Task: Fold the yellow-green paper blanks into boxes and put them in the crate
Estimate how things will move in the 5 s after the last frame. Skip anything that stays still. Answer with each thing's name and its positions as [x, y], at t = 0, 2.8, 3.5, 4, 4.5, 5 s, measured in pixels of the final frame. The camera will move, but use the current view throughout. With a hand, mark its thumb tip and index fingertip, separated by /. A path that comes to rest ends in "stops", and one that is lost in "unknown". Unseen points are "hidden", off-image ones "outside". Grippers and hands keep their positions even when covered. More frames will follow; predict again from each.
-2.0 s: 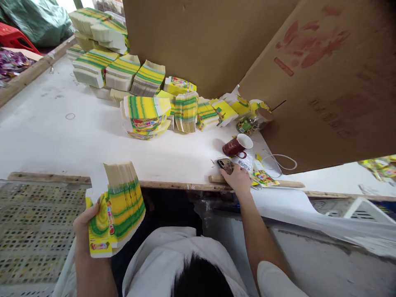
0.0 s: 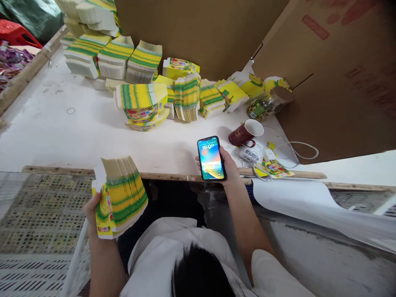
stack of yellow-green paper blanks: [120, 198] [123, 199] [123, 198] [121, 194] [151, 144] [151, 150]
smartphone with patterned case: [211, 159] [234, 164] stops
left hand: [99, 197]/[108, 183] [105, 194]/[123, 184] [105, 194]/[124, 183] [111, 187]/[122, 167] [157, 155]/[154, 124] [159, 165]/[154, 129]

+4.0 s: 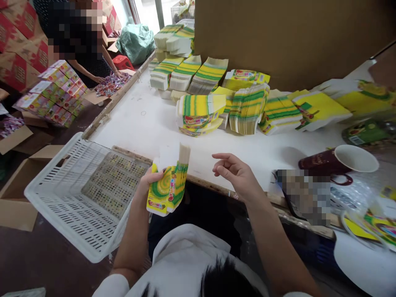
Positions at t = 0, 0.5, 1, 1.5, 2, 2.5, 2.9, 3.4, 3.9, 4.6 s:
stack of yellow-green paper blanks: [168, 181] [199, 147] [197, 153] [192, 152] [193, 153] [189, 153] [189, 152] [190, 153] [193, 151] [200, 152]
left hand: [164, 173]/[173, 160] [201, 159]/[206, 129] [202, 168]/[204, 133] [189, 169]/[189, 135] [190, 169]/[188, 135] [159, 136]/[172, 133] [161, 136]/[174, 133] unknown
right hand: [214, 165]/[213, 157] [232, 160]/[230, 155] [203, 164]/[203, 136] [201, 171]/[204, 134] [199, 172]/[204, 135] [197, 173]/[205, 134] [195, 169]/[206, 133] [195, 168]/[206, 132] [197, 167]/[204, 133] [222, 165]/[216, 157]

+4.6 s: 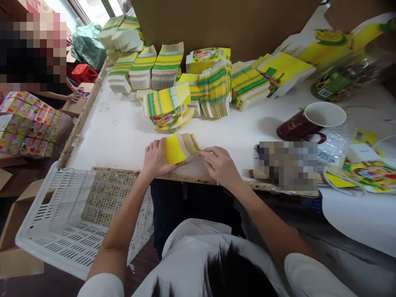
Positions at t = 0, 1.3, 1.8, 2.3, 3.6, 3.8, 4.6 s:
left hand: [180, 165]/[167, 140] [181, 166]/[165, 146] [180, 164]/[166, 147] [184, 163]/[168, 146] [183, 157]/[165, 142] stops
right hand: [203, 159]/[196, 151] [190, 156]/[192, 158] [184, 167]/[187, 160] [189, 160]/[195, 160] [199, 154]/[195, 155] [201, 156]/[196, 158] [190, 153]/[191, 155]

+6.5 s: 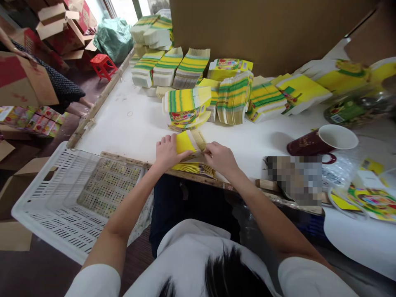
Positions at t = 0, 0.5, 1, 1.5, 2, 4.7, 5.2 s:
stack of yellow-green paper blanks: [189, 148] [189, 149] [188, 148] [189, 149] [189, 149] hidden [192, 163]
right hand: [205, 153]/[203, 154] [194, 153]/[195, 161] [204, 155]/[199, 154] [206, 151]/[201, 147] [204, 149]/[202, 150] unknown

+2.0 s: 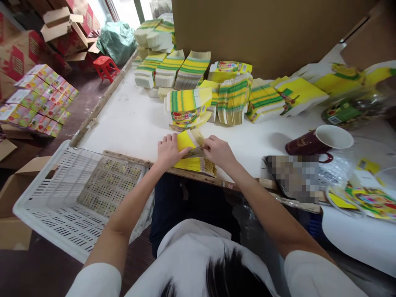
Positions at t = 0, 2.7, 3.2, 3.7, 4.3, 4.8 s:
stack of yellow-green paper blanks: [189, 148] hidden [192, 162] [192, 154] stops

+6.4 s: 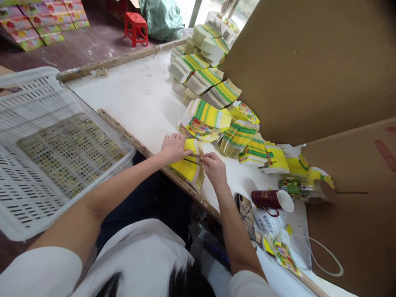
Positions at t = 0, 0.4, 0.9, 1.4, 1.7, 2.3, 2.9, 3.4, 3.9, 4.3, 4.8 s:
right hand: [201, 159]/[196, 160] [201, 158]/[198, 159] [194, 153]/[194, 160] [195, 157]/[193, 157] [201, 159]/[195, 159] [204, 157]/[200, 154] [200, 155]/[200, 156] [194, 152]/[193, 157] [194, 152]/[195, 153] [196, 167]/[200, 174] [204, 155]/[201, 155]

